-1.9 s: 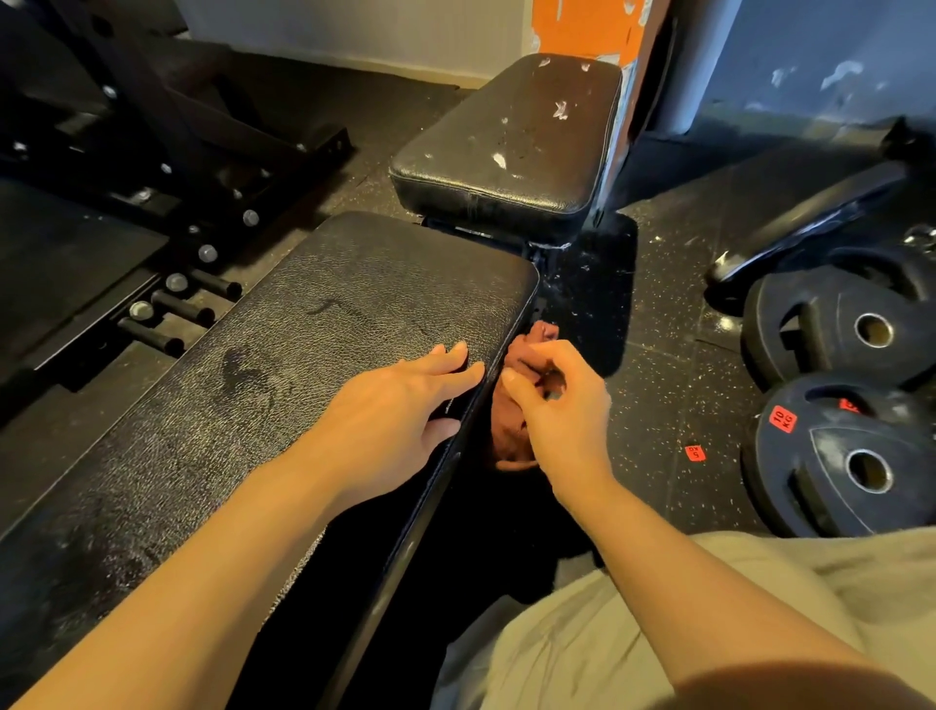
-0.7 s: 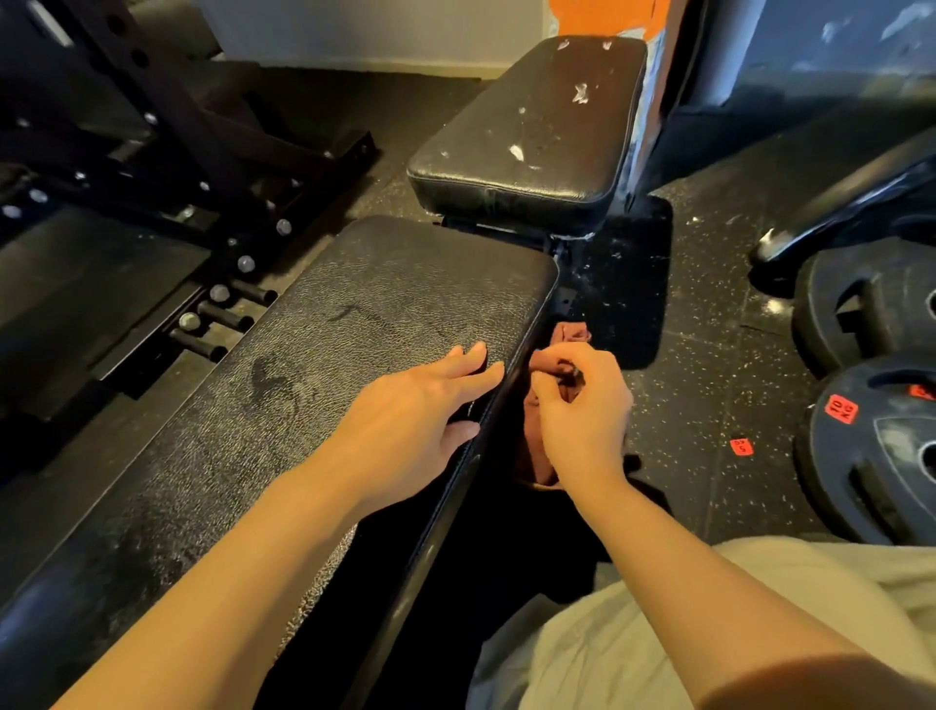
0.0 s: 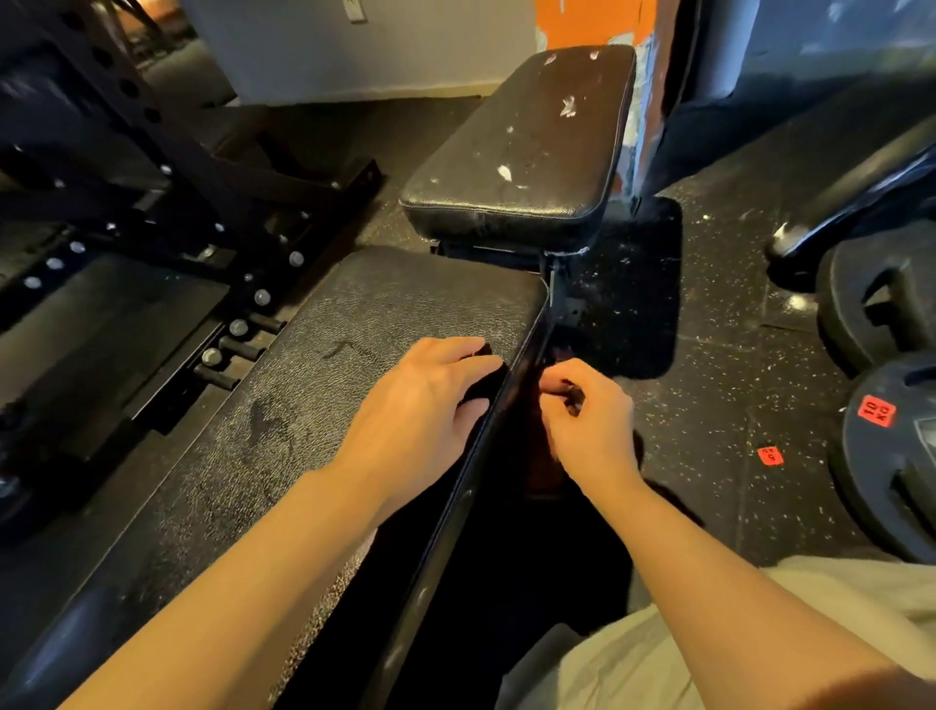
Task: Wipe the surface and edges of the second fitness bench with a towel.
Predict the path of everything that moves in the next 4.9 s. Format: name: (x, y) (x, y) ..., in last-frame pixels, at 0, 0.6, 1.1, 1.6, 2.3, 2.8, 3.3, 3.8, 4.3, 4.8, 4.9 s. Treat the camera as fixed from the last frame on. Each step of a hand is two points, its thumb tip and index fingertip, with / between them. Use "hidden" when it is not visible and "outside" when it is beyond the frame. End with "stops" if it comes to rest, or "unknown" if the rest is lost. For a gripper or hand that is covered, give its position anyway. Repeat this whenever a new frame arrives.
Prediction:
reddish-brown towel: (547, 425) (558, 318) (561, 323) (513, 454) (481, 586) (454, 619) (463, 682) outside outside (423, 665) outside
left hand: (485, 392)/(503, 346) (484, 371)/(506, 332) (494, 362)/(509, 332) (405, 471)/(431, 425) (383, 616)/(403, 554) (389, 606)/(408, 537) (385, 582)/(411, 500) outside/(308, 706) outside/(314, 698) outside/(317, 689) outside/(312, 691)
right hand: (548, 394)/(532, 379) (559, 332)/(548, 288) (560, 343)/(556, 293) (514, 457)/(507, 415) (479, 557)/(482, 504) (446, 621)/(439, 573) (455, 669)/(429, 626) outside outside/(389, 702) (426, 667)/(414, 634) outside

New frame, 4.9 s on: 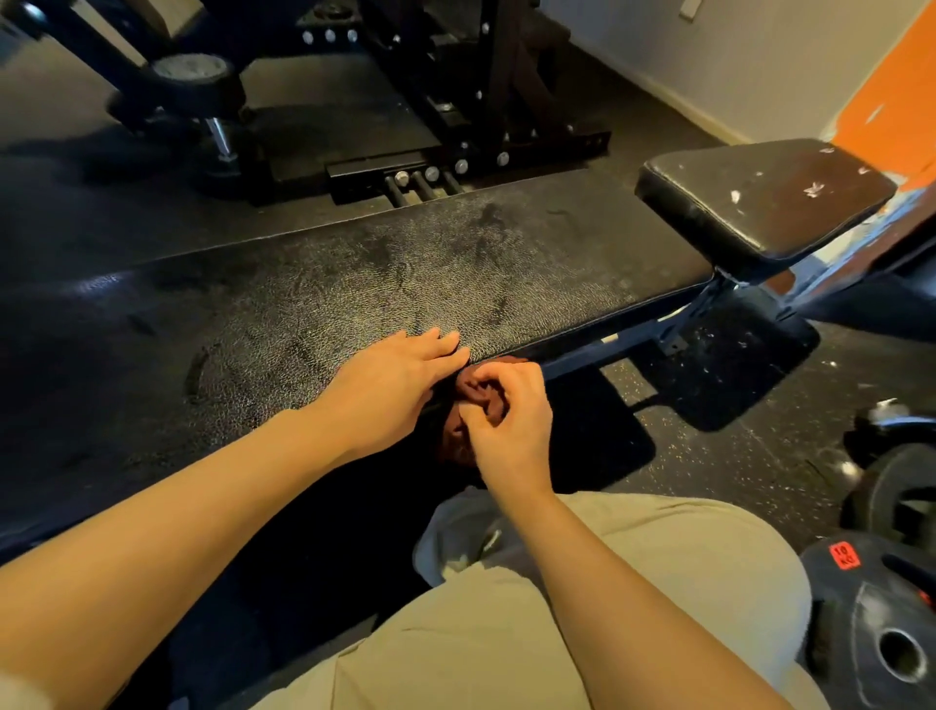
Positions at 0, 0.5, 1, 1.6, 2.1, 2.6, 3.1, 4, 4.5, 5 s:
reddish-brown towel: (471, 401) (526, 392) (483, 414) (474, 434) (411, 451) (357, 469) (399, 433) (449, 394) (346, 450) (335, 452)
left hand: (427, 381)/(469, 340) (428, 382)/(473, 337) (429, 387)/(473, 340) (425, 393)/(471, 346) (374, 389)/(404, 359) (344, 459)/(346, 402) (393, 451)/(405, 436) (444, 396)/(448, 387) (322, 448)/(332, 445) (313, 457)/(326, 457)
right hand: (473, 406)/(471, 379) (539, 370)/(553, 354) (506, 397)/(502, 372) (482, 416)/(480, 396) (435, 433)/(426, 415) (384, 442)/(374, 431) (498, 405)/(482, 358) (496, 410)/(475, 346) (467, 417)/(455, 355) (465, 433)/(442, 365)

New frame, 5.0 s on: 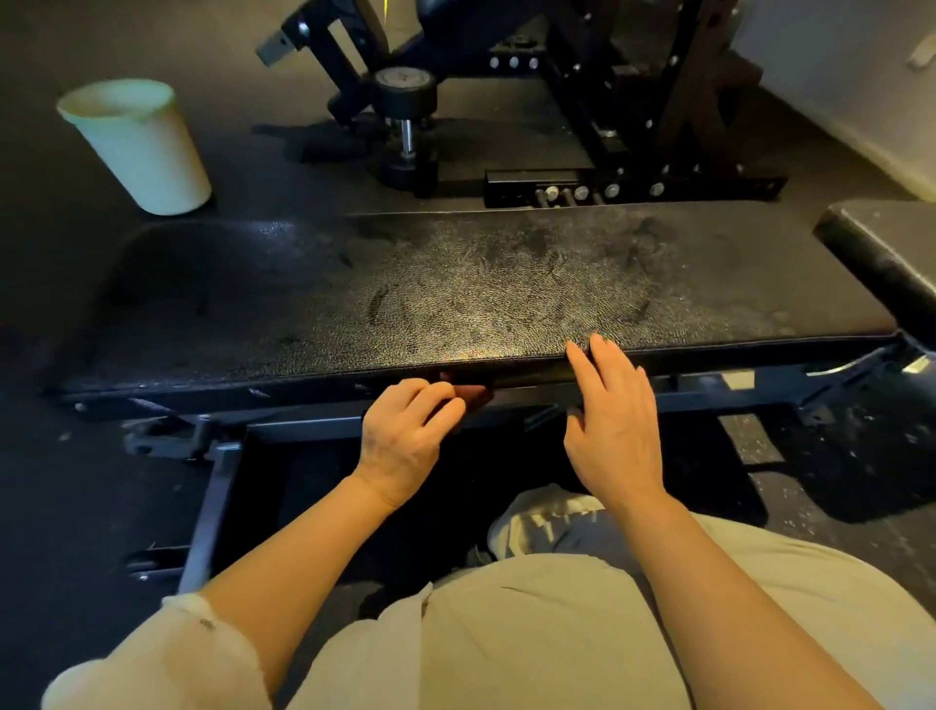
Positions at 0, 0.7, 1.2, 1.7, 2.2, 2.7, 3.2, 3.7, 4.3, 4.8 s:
reddish-brown towel: (467, 395) (464, 396) (436, 396) (450, 394) (463, 390) (459, 386) (458, 387) (477, 382) (466, 374) (465, 385)
left hand: (448, 393)/(458, 397) (440, 389)/(456, 389) (403, 381)/(417, 384) (421, 381)/(436, 382) (430, 376)/(447, 380) (434, 380)/(448, 385) (431, 382)/(444, 386) (456, 375)/(468, 379) (454, 371)/(460, 367) (446, 394)/(456, 383)
right hand: (581, 414)/(577, 345) (568, 422)/(562, 349) (555, 420)/(541, 343) (549, 425)/(544, 347) (542, 422)/(537, 346) (541, 423)/(537, 346) (525, 429)/(511, 352) stops

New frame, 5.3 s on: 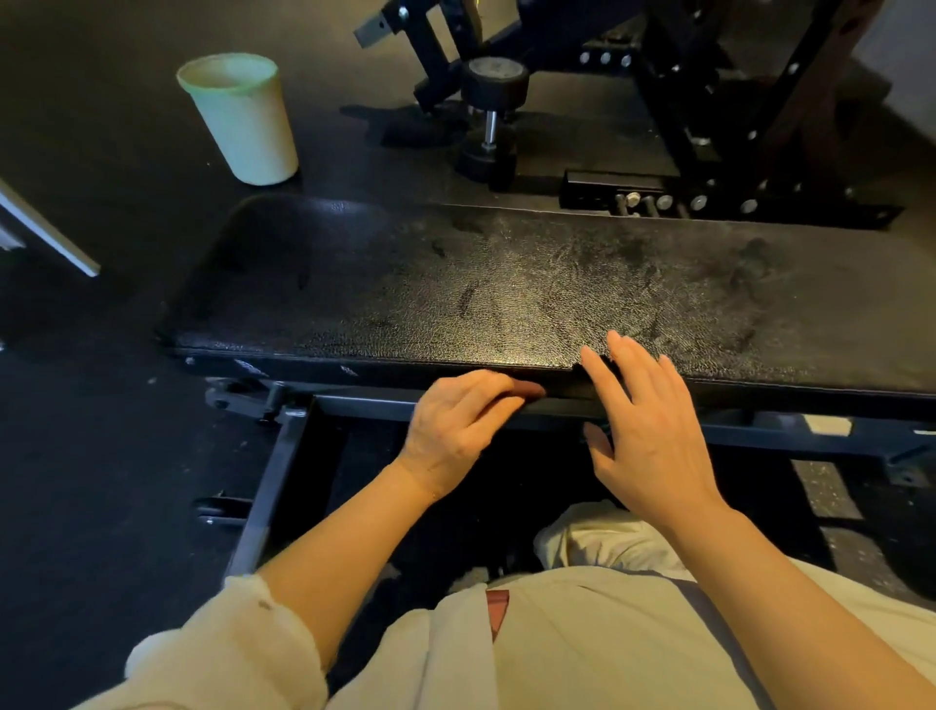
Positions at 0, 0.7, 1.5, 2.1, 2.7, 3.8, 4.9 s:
reddish-brown towel: (522, 389) (462, 374) (464, 390) (391, 378) (395, 388) (399, 380) (253, 365)
left hand: (515, 395)/(530, 377) (440, 387)/(465, 374) (452, 392)/(465, 382) (372, 367)/(381, 370) (378, 377)/(386, 378) (380, 376)/(389, 364) (298, 376)/(273, 360)
right hand: (595, 433)/(593, 353) (552, 436)/(534, 347) (512, 430)/(494, 348) (476, 410)/(453, 337) (503, 432)/(489, 349) (504, 417)/(497, 340) (468, 396)/(452, 334)

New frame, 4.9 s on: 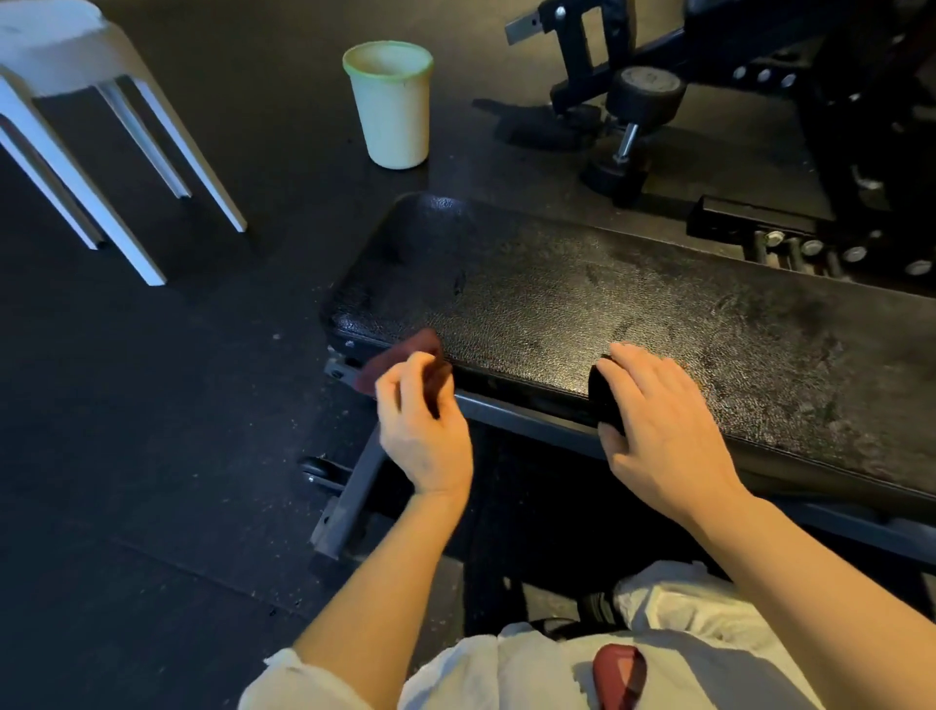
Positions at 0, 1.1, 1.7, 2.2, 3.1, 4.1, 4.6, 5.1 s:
reddish-brown towel: (408, 362) (423, 397) (388, 377) (376, 376) (318, 351) (358, 370) (365, 370) (349, 375)
left hand: (444, 380)/(428, 361) (413, 389)/(392, 379) (389, 368)/(375, 361) (394, 375)/(361, 351) (322, 354)/(293, 335) (344, 367)/(315, 346) (365, 359)/(331, 345) (332, 359)/(308, 341)
right hand: (606, 437)/(601, 370) (546, 385)/(523, 345) (468, 344)/(452, 309) (432, 330)/(421, 303) (424, 324)/(419, 300) stops

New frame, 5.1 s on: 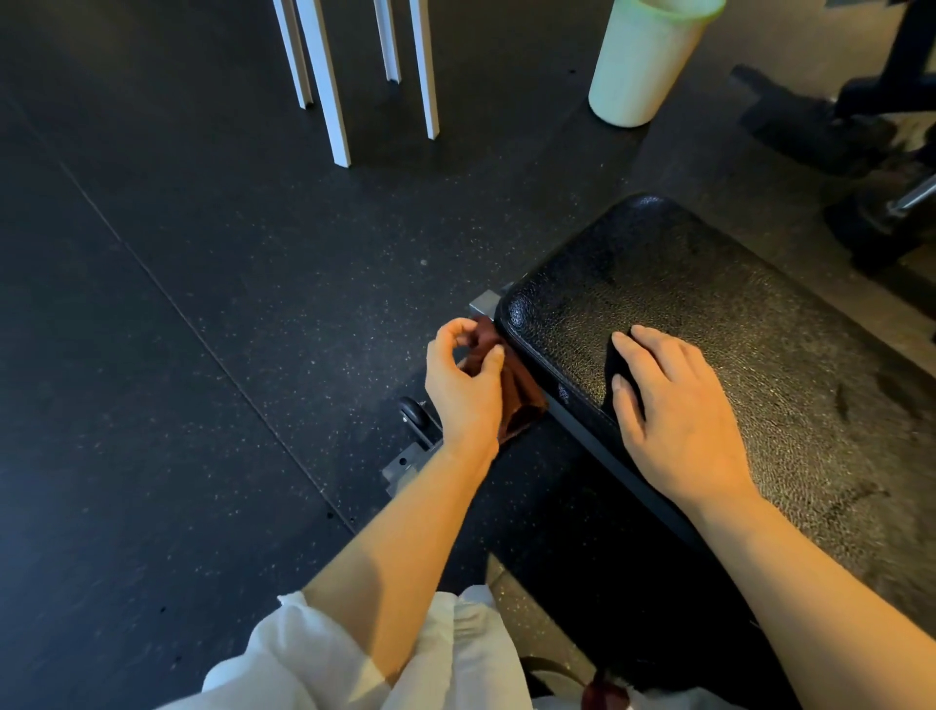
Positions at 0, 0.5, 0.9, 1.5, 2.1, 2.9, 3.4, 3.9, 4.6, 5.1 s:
reddish-brown towel: (503, 378) (532, 417) (524, 425) (532, 399) (548, 399) (554, 423) (550, 413) (624, 493) (511, 359) (500, 298)
left hand: (493, 352)/(480, 326) (529, 408)/(511, 386) (513, 405)/(500, 383) (538, 393)/(516, 370) (559, 398)/(540, 375) (567, 415)/(558, 391) (557, 408)/(543, 385) (623, 493)/(610, 460) (511, 360)/(488, 335) (500, 321)/(503, 281)
right hand: (619, 375)/(621, 338) (624, 377)/(625, 341) (623, 379)/(625, 341) (624, 379)/(629, 342) (626, 379)/(631, 342) (626, 380)/(632, 343) (628, 381)/(633, 344) (667, 387)/(646, 358) (682, 399)/(676, 365) (602, 347)/(608, 295)

